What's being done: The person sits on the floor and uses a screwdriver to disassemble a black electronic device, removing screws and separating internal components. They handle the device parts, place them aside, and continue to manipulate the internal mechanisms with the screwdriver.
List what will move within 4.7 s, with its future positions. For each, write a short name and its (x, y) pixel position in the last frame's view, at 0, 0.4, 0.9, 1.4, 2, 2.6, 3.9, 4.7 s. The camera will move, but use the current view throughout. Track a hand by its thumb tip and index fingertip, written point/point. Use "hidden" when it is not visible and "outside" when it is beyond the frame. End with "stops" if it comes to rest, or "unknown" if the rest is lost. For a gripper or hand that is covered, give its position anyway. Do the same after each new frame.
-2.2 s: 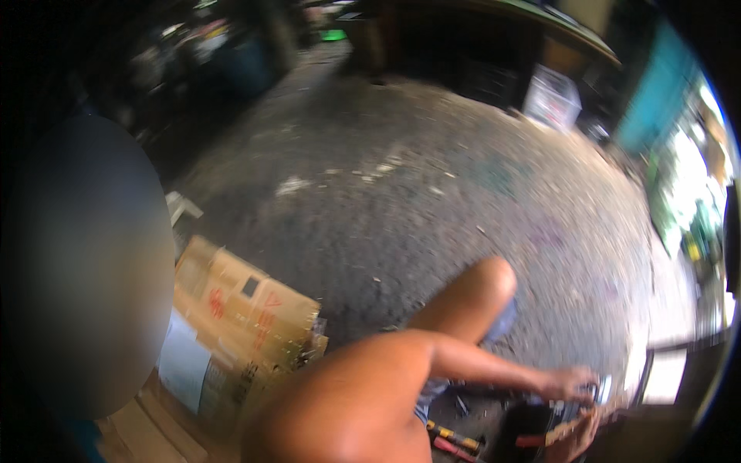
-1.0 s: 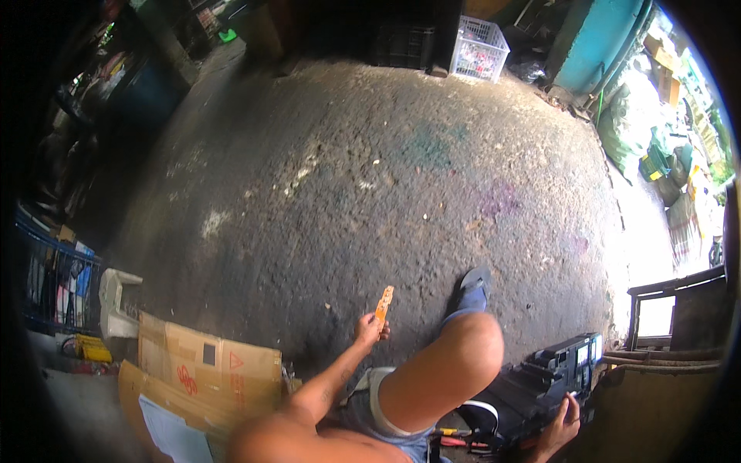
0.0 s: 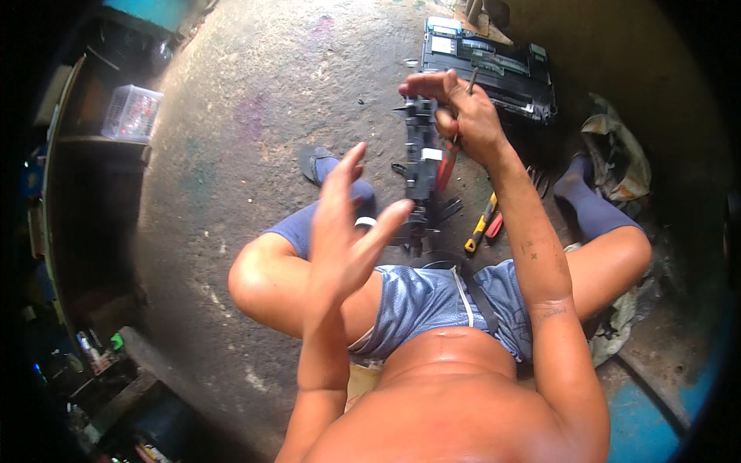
black plastic printer panel: (421, 168) (393, 156) (375, 147) (429, 137) (404, 152) (417, 145) (389, 156) (401, 152)
red-handled screwdriver: (448, 162) (490, 211) (489, 225) (505, 216) stops
small white strip: (432, 154) (351, 153) hidden hidden (413, 151) (425, 145) (664, 344) hidden
left hand: (401, 205)/(355, 149) (362, 182)/(349, 151) (270, 178)/(283, 166) (366, 157)/(358, 137) (404, 155)/(397, 155) (419, 150)/(410, 150) (330, 157)/(317, 134) (329, 162)/(319, 134)
right hand: (451, 71)/(413, 83) (504, 155)/(488, 164) (484, 187)/(503, 179) (521, 129)/(529, 122) (427, 199)/(435, 153) (432, 188)/(429, 160) (675, 342)/(676, 332) (624, 180)/(628, 174)

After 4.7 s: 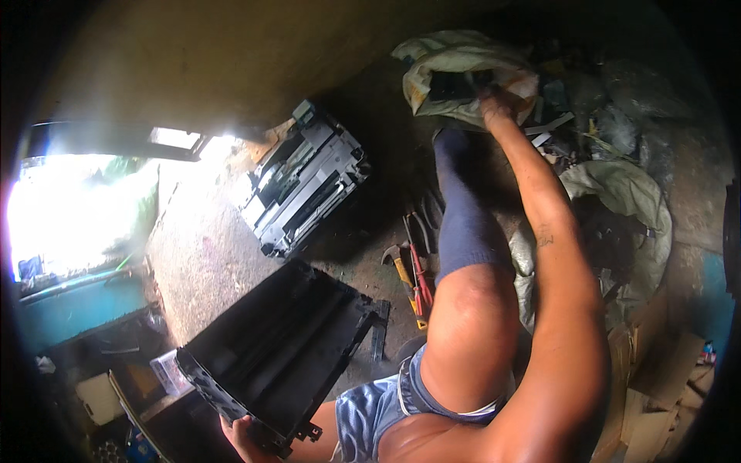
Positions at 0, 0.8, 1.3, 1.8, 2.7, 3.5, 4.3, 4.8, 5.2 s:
black plastic printer panel: (278, 353) (552, 236) (553, 327) (577, 285) (584, 255) hidden hidden hidden hidden
black printer body with blue caps: (303, 179) (303, 179) (303, 179) (303, 179) (303, 179) (284, 198) (297, 268) (271, 295) (269, 300)
large pale woven sack: (602, 237) (602, 237) (571, 240) (585, 242) (581, 231) (511, 265) stops
left hand: (240, 416)/(228, 397) (257, 81)/(291, 36) (537, 185)/(522, 170) (555, 173)/(554, 163) (537, 199)/(544, 180) (315, 230)/(307, 216) (286, 333)/(290, 322) (245, 351)/(237, 357) (272, 344)/(263, 351)
right hand: (480, 95)/(476, 84) (623, 269)/(599, 251) (563, 400)/(561, 387) (578, 349)/(573, 331) (588, 307)/(583, 296) (606, 265)/(612, 257) (605, 194)/(600, 141) (340, 304)/(341, 289) (308, 311)/(299, 298)

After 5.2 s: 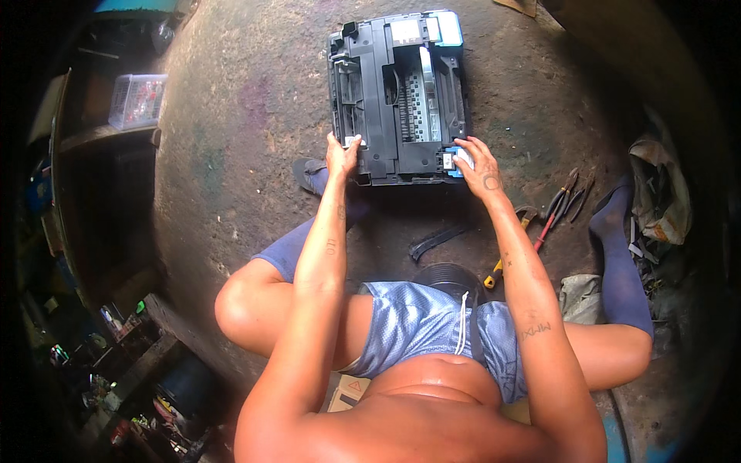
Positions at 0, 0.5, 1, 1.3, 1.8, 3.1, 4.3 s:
black printer body with blue caps: (397, 98) (465, 139) (469, 164) (470, 181) (475, 186) (455, 173) (507, 163)
left hand: (359, 136)/(333, 131) (394, 124)/(384, 93) (434, 143)/(440, 128) (504, 210)/(509, 191) (500, 185)/(496, 177) (483, 216)/(480, 191) (511, 166)/(519, 156)
right hand: (455, 159)/(458, 139) (436, 243)/(441, 215) (528, 213)/(518, 218) (541, 208)/(532, 197) (561, 221)/(560, 210) (518, 217)/(527, 182) (489, 253)/(502, 257)

